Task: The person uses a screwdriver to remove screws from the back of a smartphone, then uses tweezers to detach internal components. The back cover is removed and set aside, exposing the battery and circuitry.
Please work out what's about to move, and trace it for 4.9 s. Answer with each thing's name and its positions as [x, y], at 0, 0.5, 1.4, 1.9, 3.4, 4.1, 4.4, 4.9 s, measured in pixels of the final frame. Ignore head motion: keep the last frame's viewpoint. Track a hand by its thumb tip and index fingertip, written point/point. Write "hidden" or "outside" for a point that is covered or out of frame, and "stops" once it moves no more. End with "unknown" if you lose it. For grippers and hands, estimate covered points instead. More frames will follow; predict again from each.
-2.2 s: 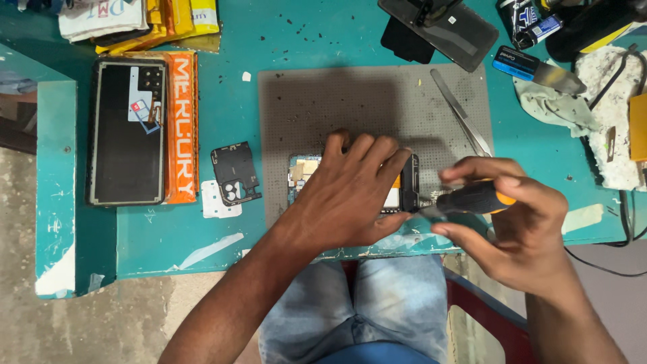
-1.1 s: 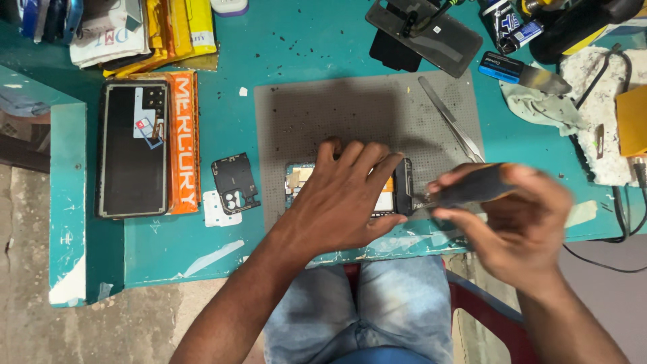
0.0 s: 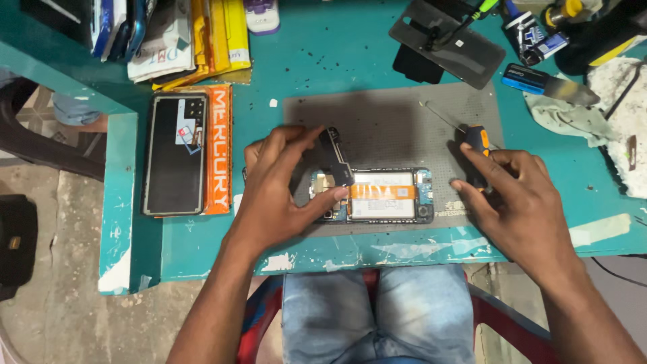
black and orange screwdriver: [479, 158] [424, 159] stops
opened smartphone with exposed battery: [372, 196] [372, 196] [399, 207] [374, 207] stops
narrow black phone speaker cover: [337, 157] [328, 158] [307, 150] [308, 149] [287, 134] [304, 141] [310, 143] [313, 144]
left hand: [347, 197]/[324, 127] [340, 198]/[308, 129] [326, 185]/[281, 123] [326, 182]/[279, 124] [309, 161]/[254, 119] [322, 173]/[275, 120] [326, 175]/[282, 120] [327, 178]/[285, 120]
right hand: [454, 191]/[462, 150] [412, 248]/[433, 152] [456, 233]/[471, 154] [457, 249]/[477, 145] [386, 144]/[381, 136] [384, 141]/[381, 136] [376, 142]/[375, 134] [372, 137]/[375, 128]

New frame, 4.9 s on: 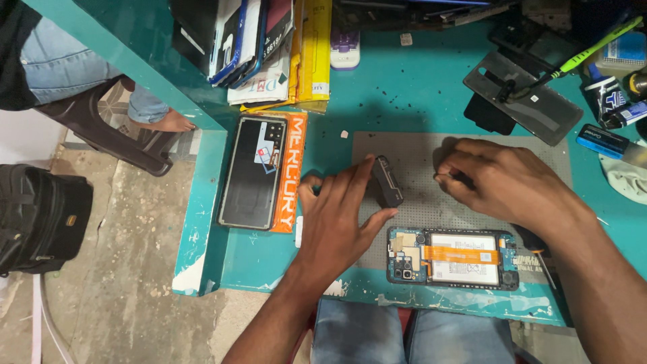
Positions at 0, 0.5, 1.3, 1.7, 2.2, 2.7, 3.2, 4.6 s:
left hand: [395, 215]/[367, 156] [406, 215]/[374, 155] [408, 218]/[370, 160] [408, 217]/[367, 160] [408, 217]/[368, 160] [409, 217]/[368, 158] [403, 216]/[364, 156] [397, 210]/[357, 153]
right hand: [444, 182]/[446, 174] [418, 198]/[410, 171] [411, 202]/[409, 203] [414, 202]/[411, 210] [414, 199]/[412, 211] [415, 197]/[414, 209] [413, 193]/[410, 202] [413, 207]/[406, 197]

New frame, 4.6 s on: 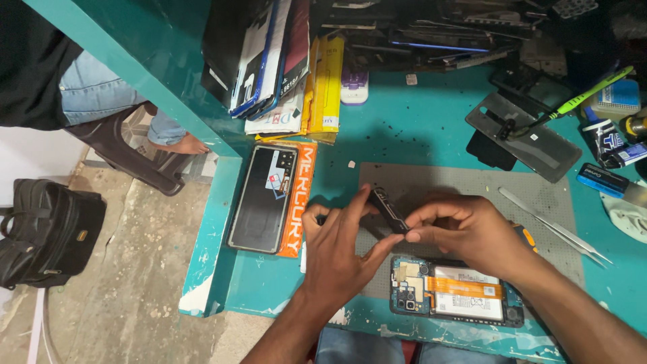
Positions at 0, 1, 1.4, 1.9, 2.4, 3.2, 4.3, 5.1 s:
narrow black phone speaker cover: [388, 209] [405, 219] [407, 223] [410, 223] [411, 225] [372, 199] stops
left hand: [399, 241]/[362, 187] [391, 249]/[383, 227] [395, 250]/[385, 229] [398, 251]/[387, 237] [398, 253]/[386, 238] [350, 214]/[347, 206] [356, 211]/[353, 204] [359, 212]/[354, 203]
right hand: [415, 238]/[408, 229] [437, 217]/[435, 203] [435, 217]/[440, 201] [442, 221]/[442, 210] [438, 219]/[443, 208] [449, 230]/[443, 203] [440, 226]/[438, 218] [436, 233]/[438, 229]

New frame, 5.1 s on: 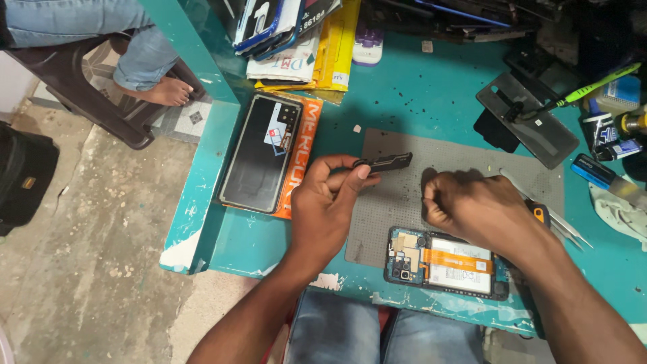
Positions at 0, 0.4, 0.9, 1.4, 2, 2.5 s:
right hand: [434, 205]/[437, 200] [409, 199]/[411, 190] [441, 190]/[440, 176] [413, 210]/[407, 183] [412, 200]/[408, 189] [412, 203]/[407, 193]

